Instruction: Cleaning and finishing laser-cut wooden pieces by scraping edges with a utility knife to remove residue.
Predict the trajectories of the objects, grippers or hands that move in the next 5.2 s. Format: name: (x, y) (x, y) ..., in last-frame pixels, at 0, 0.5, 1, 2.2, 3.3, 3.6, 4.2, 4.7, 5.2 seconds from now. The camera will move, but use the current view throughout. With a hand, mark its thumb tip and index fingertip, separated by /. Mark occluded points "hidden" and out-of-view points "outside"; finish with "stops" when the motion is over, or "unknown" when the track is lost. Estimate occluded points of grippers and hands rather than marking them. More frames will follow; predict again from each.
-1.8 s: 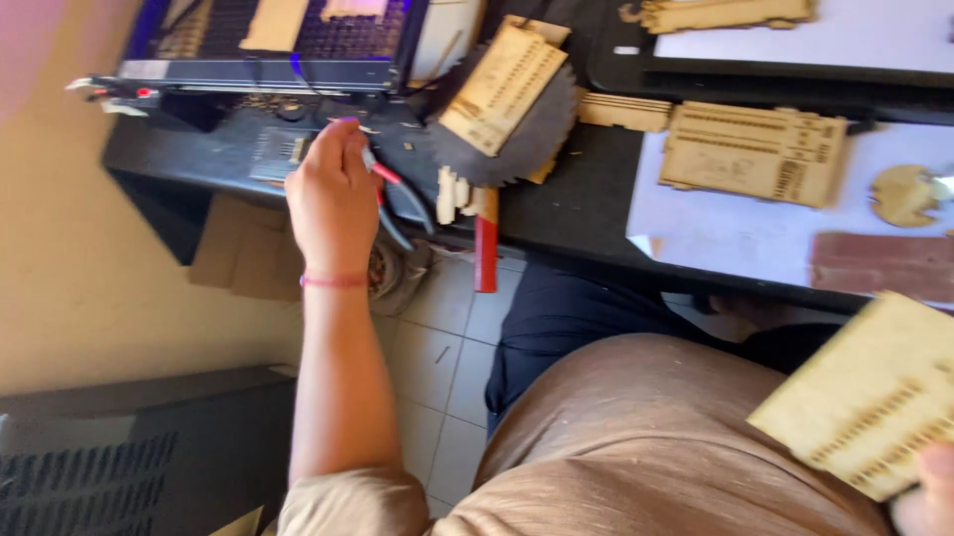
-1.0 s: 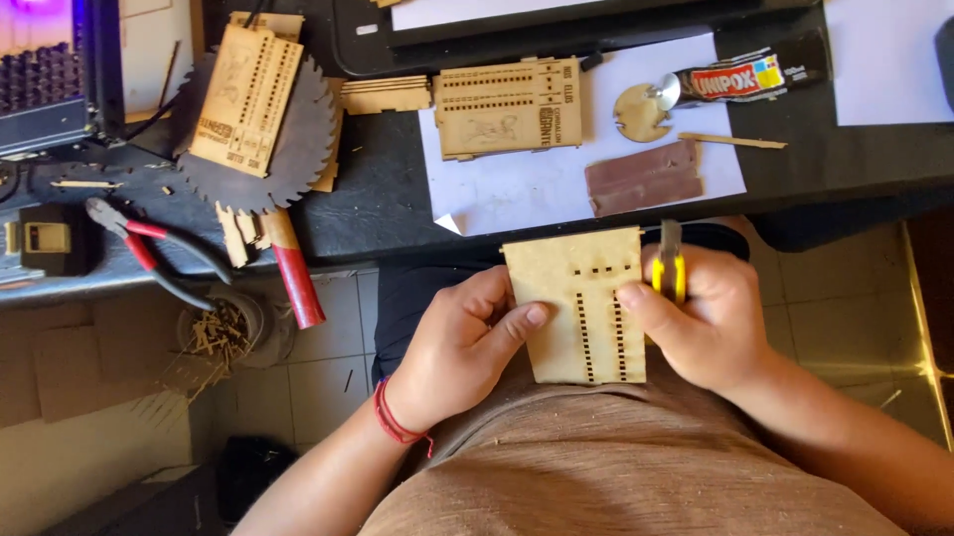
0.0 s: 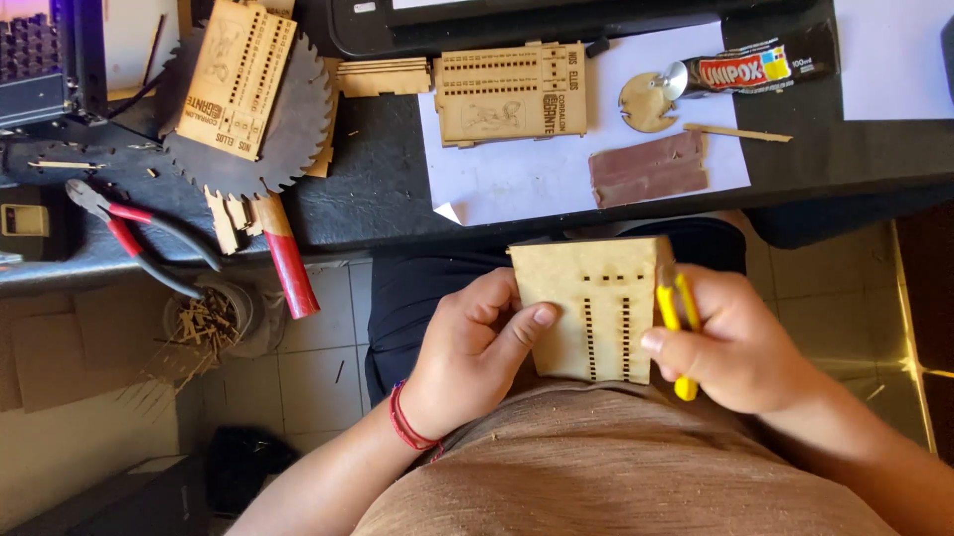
perforated engraved wooden panel: (589, 310) (507, 229) (573, 247) (512, 98) stops
perforated engraved wooden panel: (237, 79) (237, 79) (237, 79) (230, 75) (435, 197) (396, 176) stops
yellow utility knife: (678, 322) (686, 347) (690, 289) (592, 125) (575, 216) (532, 197) (502, 220) (493, 218) (462, 217)
left hand: (546, 309)/(537, 317) (474, 254)/(476, 261) (518, 266)/(528, 254) (257, 139)/(184, 89) (346, 243)/(390, 210) (447, 230)/(449, 232) stops
right hand: (646, 341)/(666, 342) (654, 360)/(613, 354) (648, 282)/(651, 272) (582, 154)/(566, 96) (527, 211)/(541, 224) (513, 212)/(513, 196) (517, 230)/(493, 201) (513, 229)/(486, 202) (482, 236)/(458, 192)

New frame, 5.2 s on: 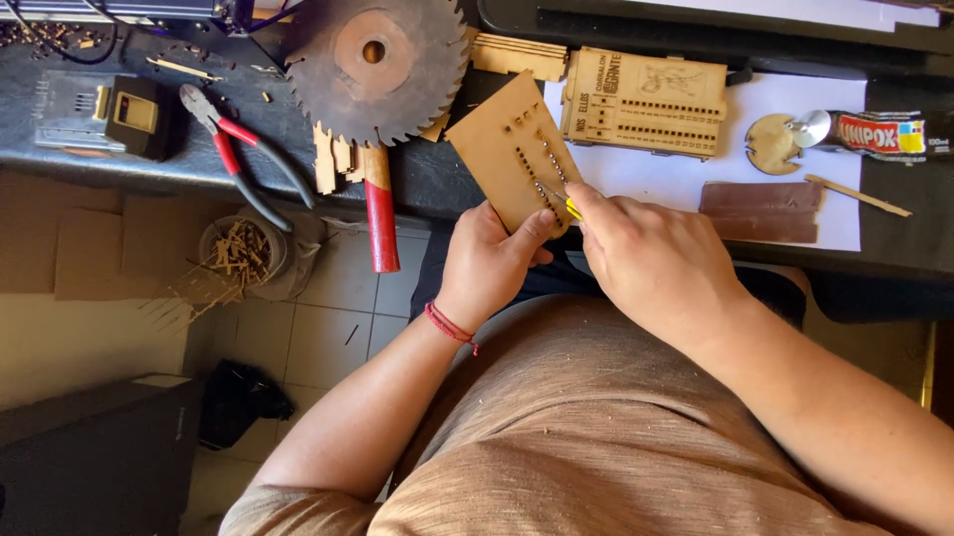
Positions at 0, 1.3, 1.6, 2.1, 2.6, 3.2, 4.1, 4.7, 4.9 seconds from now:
yellow utility knife: (572, 208) (590, 172) (585, 167) (591, 161) (584, 162) (585, 161) (584, 165) (591, 171) (599, 202)
right hand: (588, 232)/(575, 183) (603, 192)/(594, 148) (598, 186)/(587, 145) (600, 180)/(588, 135) (597, 176)/(583, 132) (598, 178)/(585, 133) (596, 180)/(583, 134) (600, 179)/(576, 148) (593, 192)/(570, 170)

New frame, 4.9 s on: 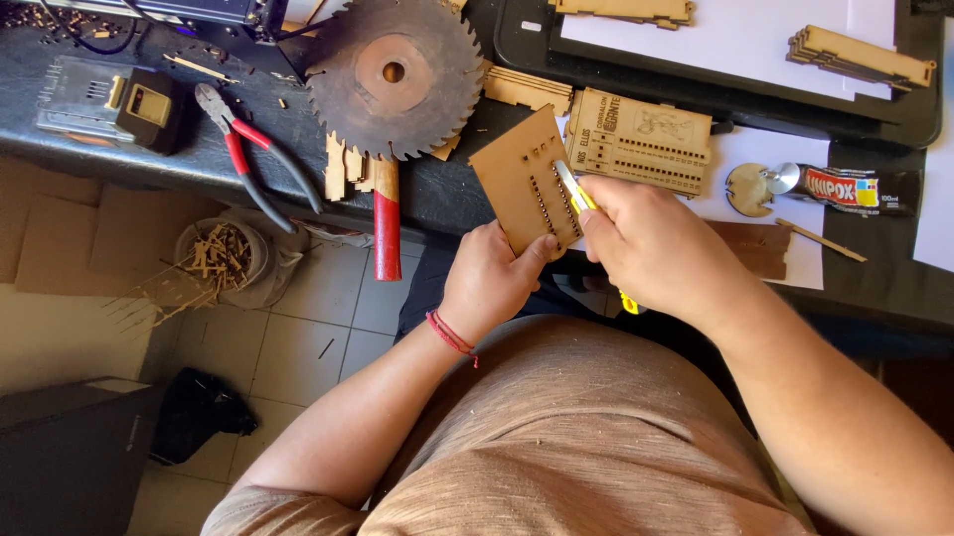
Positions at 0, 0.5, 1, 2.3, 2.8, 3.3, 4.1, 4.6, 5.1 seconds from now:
perforated engraved wooden panel: (529, 180) (527, 181) (531, 178) (531, 183) (532, 182) (533, 182) (534, 197) (534, 199) (541, 221)
yellow utility knife: (593, 226) (591, 234) (620, 216) (597, 177) (590, 174) (585, 175) (587, 199) (584, 195) (661, 179)
left hand: (550, 235)/(538, 248) (548, 236)/(538, 248) (551, 233)/(538, 248) (545, 238)/(535, 246) (546, 239)/(539, 236) (546, 241)/(536, 235) (547, 252)/(551, 259) (546, 253)/(546, 253) (546, 281)/(554, 279)
right hand: (590, 217)/(568, 196) (588, 222)/(569, 193) (608, 219)/(591, 183) (601, 190)/(587, 166) (598, 186)/(584, 157) (596, 188)/(583, 159) (600, 216)/(577, 169) (597, 209)/(579, 164) (631, 187)/(625, 146)

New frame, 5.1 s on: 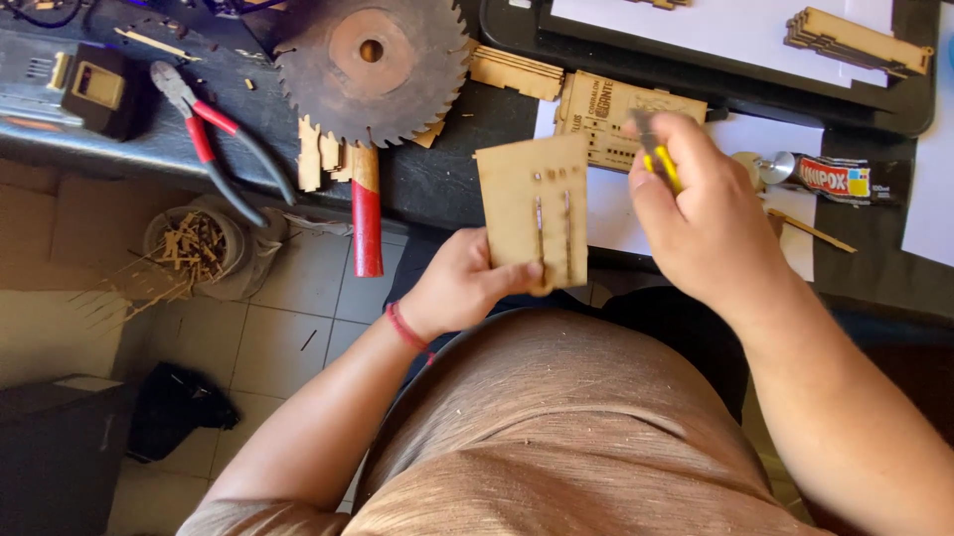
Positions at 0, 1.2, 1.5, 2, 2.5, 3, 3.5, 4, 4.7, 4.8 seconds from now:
perforated engraved wooden panel: (535, 211) (532, 229) stops
yellow utility knife: (663, 167) (571, 201) (569, 202) (570, 197) (570, 194) stops
left hand: (540, 275)/(548, 272) (536, 216)/(535, 215) stops
right hand: (632, 175)/(626, 132) (585, 217)/(577, 193) (584, 215)/(586, 204) (593, 213)/(583, 192) (606, 214)/(578, 186) (621, 201)/(587, 176) (629, 209)/(582, 181) (629, 207)/(585, 182) (629, 199)/(588, 179) (631, 196)/(586, 179)

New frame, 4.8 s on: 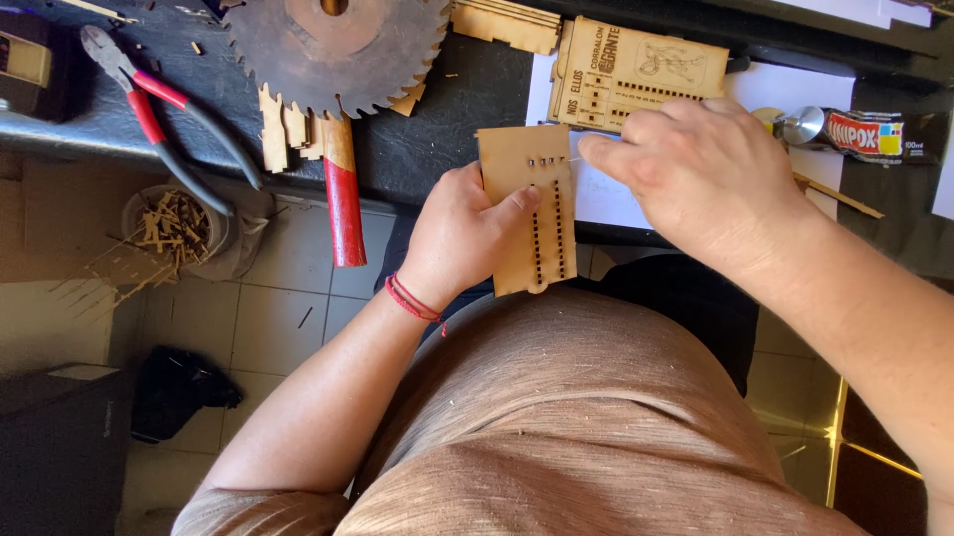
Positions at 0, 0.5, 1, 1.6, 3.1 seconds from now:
perforated engraved wooden panel: (529, 207) (528, 207) (528, 207) (529, 209) (780, 322)
yellow utility knife: (575, 161) (582, 163) (578, 163) (574, 166) (847, 393)
left hand: (528, 192)/(530, 189) (532, 192)/(531, 187) (530, 193)/(529, 190) (532, 194)/(527, 192) (555, 157)/(530, 111)
right hand: (638, 166)/(588, 148) (632, 193)/(595, 152) (630, 193)/(594, 152) (648, 186)/(596, 161) (812, 367)/(793, 369)

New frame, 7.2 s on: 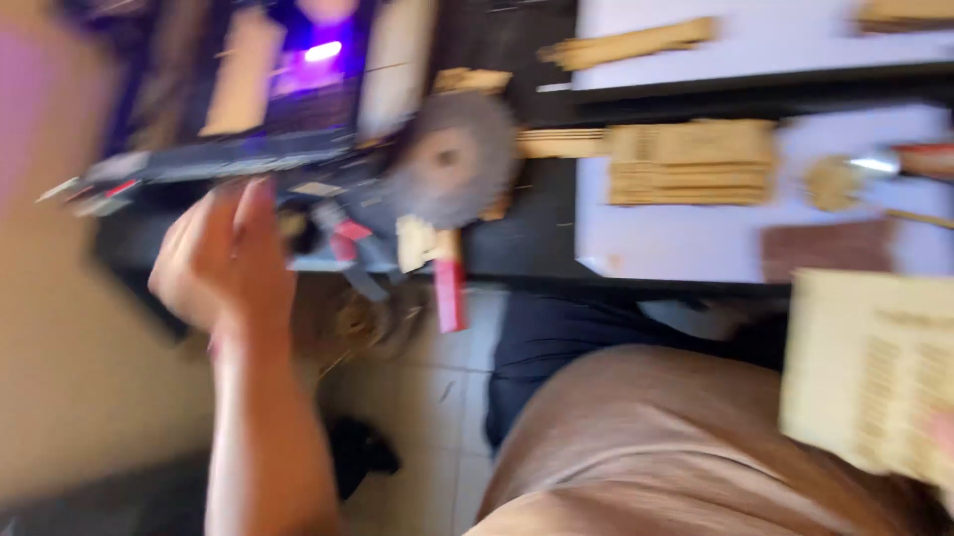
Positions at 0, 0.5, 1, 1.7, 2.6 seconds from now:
perforated engraved wooden panel: (876, 372) (815, 347) (883, 323) (709, 350) (811, 349)
yellow utility knife: hidden outside outside (865, 409) (848, 438)
right hand: (932, 421)/(908, 374) (882, 401)/(871, 426) (939, 404)/(906, 366) (779, 387)/(790, 408) (860, 401)/(854, 392)

